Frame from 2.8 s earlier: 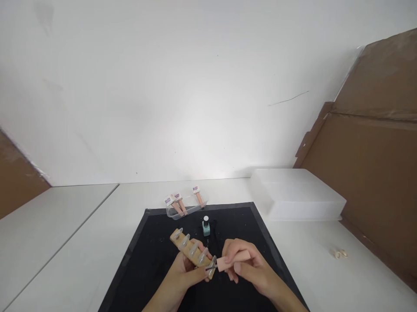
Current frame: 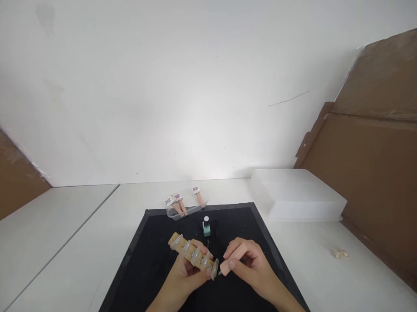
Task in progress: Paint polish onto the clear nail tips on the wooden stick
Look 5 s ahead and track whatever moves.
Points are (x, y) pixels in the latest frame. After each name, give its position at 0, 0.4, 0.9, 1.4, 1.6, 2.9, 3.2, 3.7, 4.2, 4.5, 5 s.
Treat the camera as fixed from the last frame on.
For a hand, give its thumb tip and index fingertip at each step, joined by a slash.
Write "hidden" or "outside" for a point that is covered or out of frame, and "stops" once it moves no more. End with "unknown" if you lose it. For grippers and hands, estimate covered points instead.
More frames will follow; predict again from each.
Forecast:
pink-handled nail polish brush: (233, 259) (235, 248) (234, 250) (233, 251) (236, 250) (231, 252) (230, 259) (232, 256) (234, 251) (234, 248) (231, 255)
right hand: (227, 260)/(228, 272) (230, 245)/(230, 259) (229, 248)/(229, 262) (228, 248)/(231, 264) (230, 248)/(233, 264) (225, 248)/(230, 264) (224, 256)/(229, 270) (226, 251)/(230, 268) (230, 246)/(232, 263) (231, 245)/(231, 260) (229, 255)/(227, 266)

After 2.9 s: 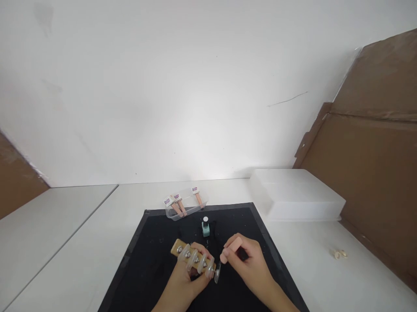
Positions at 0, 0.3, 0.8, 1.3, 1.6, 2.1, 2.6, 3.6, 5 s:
left hand: (214, 268)/(208, 259) (215, 266)/(209, 259) (214, 268)/(208, 259) (211, 270)/(202, 258) (212, 273)/(202, 257) (214, 268)/(205, 254) (215, 271)/(206, 256) (209, 264)/(204, 248) (210, 265)/(205, 249)
right hand: (224, 247)/(228, 263) (222, 255)/(228, 269) (224, 249)/(229, 267) (229, 245)/(231, 262) (229, 243)/(230, 259) (228, 254)/(225, 265) (226, 252)/(226, 264) (229, 257)/(224, 263) (226, 254)/(224, 265)

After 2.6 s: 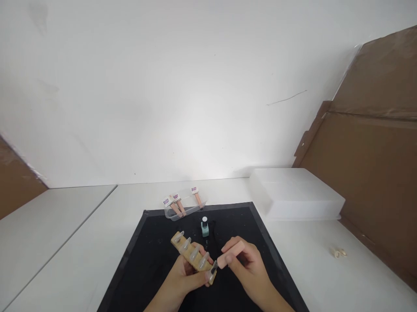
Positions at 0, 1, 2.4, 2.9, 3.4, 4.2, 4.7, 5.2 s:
wooden stick with clear nail tips: (194, 256) (191, 254) (192, 254) (192, 255) (189, 258) (195, 259) (196, 262) (203, 270)
pink-handled nail polish brush: (229, 255) (229, 256) (226, 256) (227, 256) (232, 243) stops
left hand: (214, 273)/(205, 258) (208, 266)/(202, 249) (209, 267)/(203, 250) (209, 268)/(203, 253) (210, 272)/(201, 257) (204, 258)/(206, 250) (196, 248)/(207, 253) (202, 253)/(212, 258)
right hand: (226, 253)/(225, 266) (228, 259)/(223, 265) (225, 256)/(223, 267) (224, 254)/(224, 265) (231, 235)/(230, 252) (228, 235)/(228, 253) (229, 235)/(228, 253) (228, 239)/(224, 251)

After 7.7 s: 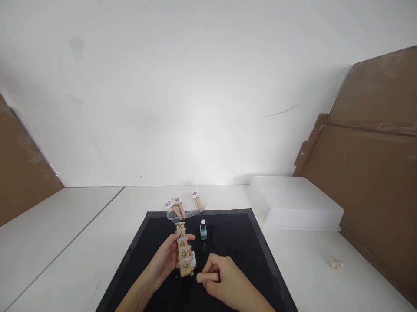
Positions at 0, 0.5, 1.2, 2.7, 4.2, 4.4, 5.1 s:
wooden stick with clear nail tips: (184, 250) (185, 251) (184, 251) (201, 268) (201, 270) (199, 270) (200, 267)
pink-handled nail polish brush: (207, 277) (206, 277) (207, 275) (219, 252) (222, 250) (223, 249) (219, 254)
left hand: (183, 233)/(194, 236) (183, 233)/(194, 238) (182, 232)/(195, 236) (208, 250)/(212, 259) stops
right hand: (211, 281)/(204, 282) (206, 278)/(205, 281) (203, 277)/(206, 278) (213, 250)/(215, 255) (215, 248)/(219, 252) (217, 246)/(222, 252) (214, 254)/(216, 259)

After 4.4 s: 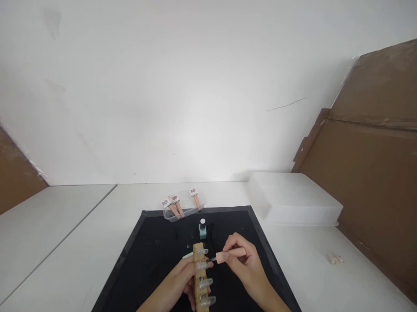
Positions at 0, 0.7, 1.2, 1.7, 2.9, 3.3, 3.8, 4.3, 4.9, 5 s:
wooden stick with clear nail tips: (201, 279) (202, 275) (202, 275) (201, 274) (201, 275) (203, 267) (206, 269) (204, 270) (202, 277) (202, 276)
pink-handled nail polish brush: (229, 255) (224, 261) (223, 262) (226, 260) (229, 256) (229, 259) (227, 258) (230, 250) (228, 255) (226, 258)
left hand: (207, 258)/(211, 262) (209, 257)/(213, 262) (209, 256)/(213, 264) (205, 254)/(210, 260) (202, 256)/(208, 258) (204, 262)/(211, 260) (208, 265)/(213, 263) (204, 266)/(211, 263) (201, 249)/(208, 265) (202, 249)/(209, 268)
right hand: (222, 252)/(227, 258) (218, 262)/(221, 268) (220, 265)/(220, 267) (221, 260)/(225, 267) (225, 255)/(227, 257) (227, 262)/(227, 274) (223, 258)/(223, 269) (225, 249)/(228, 261) (225, 259)/(223, 257) (223, 264)/(219, 259)

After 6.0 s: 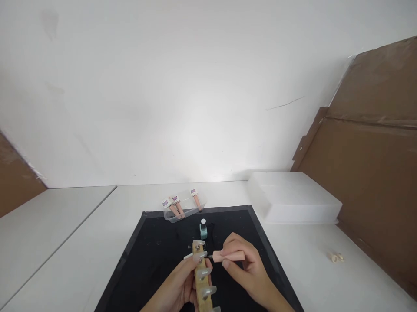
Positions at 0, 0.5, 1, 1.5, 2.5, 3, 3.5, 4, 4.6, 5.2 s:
wooden stick with clear nail tips: (203, 279) (206, 280) (203, 279) (206, 281) (205, 281) (202, 282) (205, 289) (205, 290) (209, 289) (199, 287)
pink-handled nail polish brush: (227, 256) (223, 261) (229, 255) (225, 259) (225, 257) (231, 252) (235, 245) (232, 248) (232, 248) (230, 244)
left hand: (202, 249)/(211, 266) (210, 254)/(215, 268) (205, 253)/(212, 268) (210, 255)/(213, 270) (205, 252)/(213, 270) (202, 253)/(212, 272) (204, 264)/(216, 275) (201, 254)/(215, 274) (204, 262)/(212, 272) (199, 251)/(208, 274)
right hand: (224, 259)/(221, 259) (220, 268)/(216, 262) (225, 259)/(222, 258) (221, 264)/(218, 262) (222, 261)/(220, 261) (226, 252)/(226, 259) (233, 239)/(233, 252) (232, 241)/(229, 248) (231, 243)/(228, 248) (229, 235)/(227, 243)

